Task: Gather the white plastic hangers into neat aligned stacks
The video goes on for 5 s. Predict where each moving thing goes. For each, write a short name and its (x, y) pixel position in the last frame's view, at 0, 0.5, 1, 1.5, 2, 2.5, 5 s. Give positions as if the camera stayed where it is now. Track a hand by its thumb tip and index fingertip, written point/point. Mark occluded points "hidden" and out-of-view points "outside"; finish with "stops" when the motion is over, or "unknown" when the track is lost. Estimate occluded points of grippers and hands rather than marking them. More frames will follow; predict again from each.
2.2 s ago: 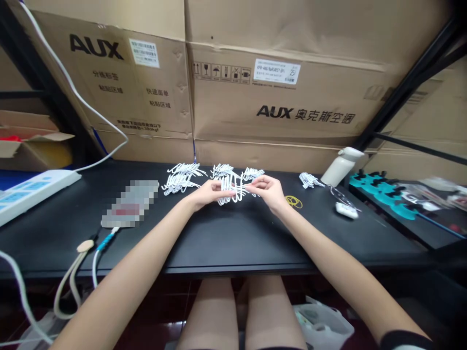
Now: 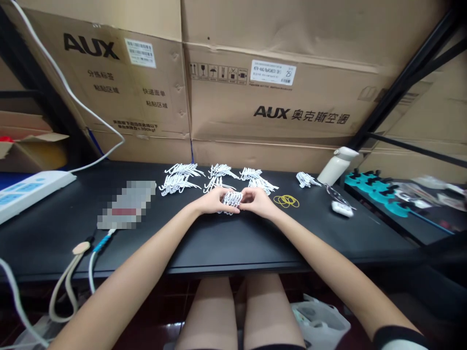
bunch of white plastic hangers: (232, 200) (232, 202) (220, 189) (203, 178) (203, 180) (213, 190) (206, 182)
small white plastic hanger: hidden hidden hidden (221, 186) (230, 185) (245, 186) hidden
left hand: (240, 213)/(239, 204) (243, 215)/(238, 209) (231, 190)/(231, 188) (204, 165)/(208, 165) (204, 165)/(206, 169) (221, 179)/(222, 180) (206, 167)/(211, 169)
right hand: (237, 208)/(239, 203) (238, 208)/(241, 209) (241, 189)/(242, 191) (229, 185)/(225, 186) (239, 186)/(236, 186) (251, 188)/(251, 188) (247, 187)/(242, 189)

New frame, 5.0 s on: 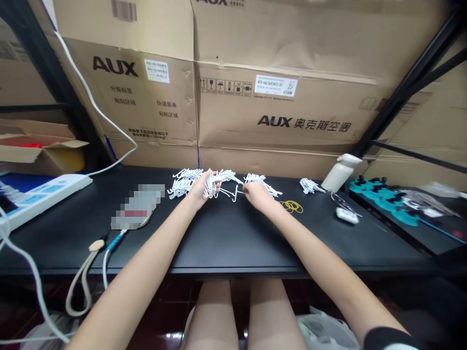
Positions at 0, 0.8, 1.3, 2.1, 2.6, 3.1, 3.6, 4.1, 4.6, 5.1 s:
bunch of white plastic hangers: (212, 186) (225, 194) (229, 193) (212, 186) (206, 184) (216, 188) (218, 188) (224, 189) (217, 187) (220, 191)
small white plastic hanger: hidden hidden hidden (226, 193) (225, 190) (240, 189) (247, 187) (237, 190) (241, 185) (237, 189)
left hand: (212, 172)/(217, 174) (237, 186)/(236, 188) (237, 185)/(236, 184) (224, 175)/(220, 172) (213, 169)/(211, 167) (230, 182)/(225, 176) (231, 181)/(226, 176) (236, 184)/(230, 177) (230, 180)/(225, 176) (235, 187)/(230, 182)
right hand: (251, 192)/(246, 194) (250, 198)/(251, 194) (248, 195)/(249, 191) (241, 191)/(239, 192) (235, 192)/(230, 193) (250, 193)/(249, 194) (256, 189)/(255, 189) (247, 192)/(245, 192) (249, 189)/(250, 189) (246, 192)/(246, 191)

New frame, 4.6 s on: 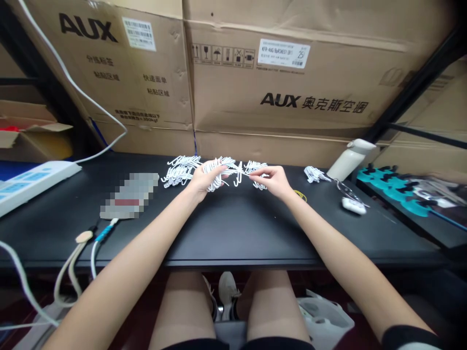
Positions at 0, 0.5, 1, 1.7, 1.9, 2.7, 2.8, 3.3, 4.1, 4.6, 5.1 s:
bunch of white plastic hangers: (214, 175) (217, 180) (220, 179) (222, 181) (222, 181) (223, 181) (224, 181) (226, 183) (226, 184) (226, 184) (211, 175)
left hand: (228, 167)/(223, 163) (234, 175)/(229, 170) (235, 174)/(228, 169) (238, 175)/(231, 172) (238, 174)/(230, 171) (238, 176)/(232, 172) (239, 177)/(233, 171) (242, 178)/(237, 175) (241, 180)/(235, 175) (241, 182)/(235, 176) (223, 164)/(220, 165)
right hand: (249, 177)/(250, 177) (246, 180)/(246, 180) (244, 181)/(245, 181) (243, 182)/(243, 182) (243, 182)/(243, 182) (241, 183)/(240, 184) (240, 183)/(239, 185) (237, 190)/(235, 189) (236, 189)/(233, 189) (237, 189)/(233, 191) (240, 179)/(236, 175)

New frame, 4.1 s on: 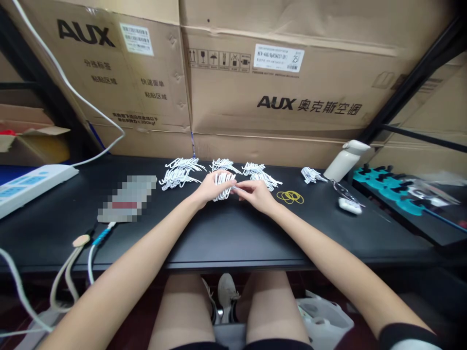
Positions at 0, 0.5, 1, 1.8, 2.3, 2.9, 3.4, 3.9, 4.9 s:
bunch of white plastic hangers: (224, 186) (223, 186) (209, 177) (196, 168) (207, 175) (217, 180) (223, 183) (227, 186) (229, 187)
small white plastic hanger: hidden hidden (220, 184) (215, 184) (236, 180) (236, 184) (234, 186) hidden hidden
left hand: (238, 182)/(233, 177) (239, 183)/(233, 178) (220, 166)/(217, 167) (198, 151)/(199, 154) (219, 166)/(215, 164) (229, 174)/(225, 170) (234, 177)/(230, 174) (239, 183)/(234, 177) (240, 182)/(235, 179)
right hand: (234, 190)/(231, 191) (234, 191)/(231, 193) (238, 181)/(234, 177) (227, 187)/(221, 189) (246, 184)/(247, 184) (247, 186)/(245, 186) (243, 188)/(241, 188) (239, 189)/(240, 187) (239, 186)/(242, 186)

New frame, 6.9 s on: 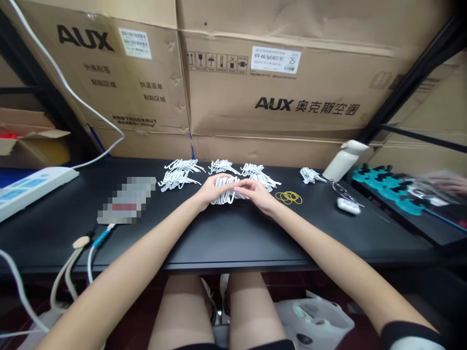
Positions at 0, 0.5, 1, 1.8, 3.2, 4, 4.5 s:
right hand: (234, 190)/(236, 189) (235, 189)/(237, 188) (238, 183)/(241, 184) (234, 189)/(236, 181) (236, 185)/(234, 176) (232, 194)/(232, 194) (232, 194)/(232, 195)

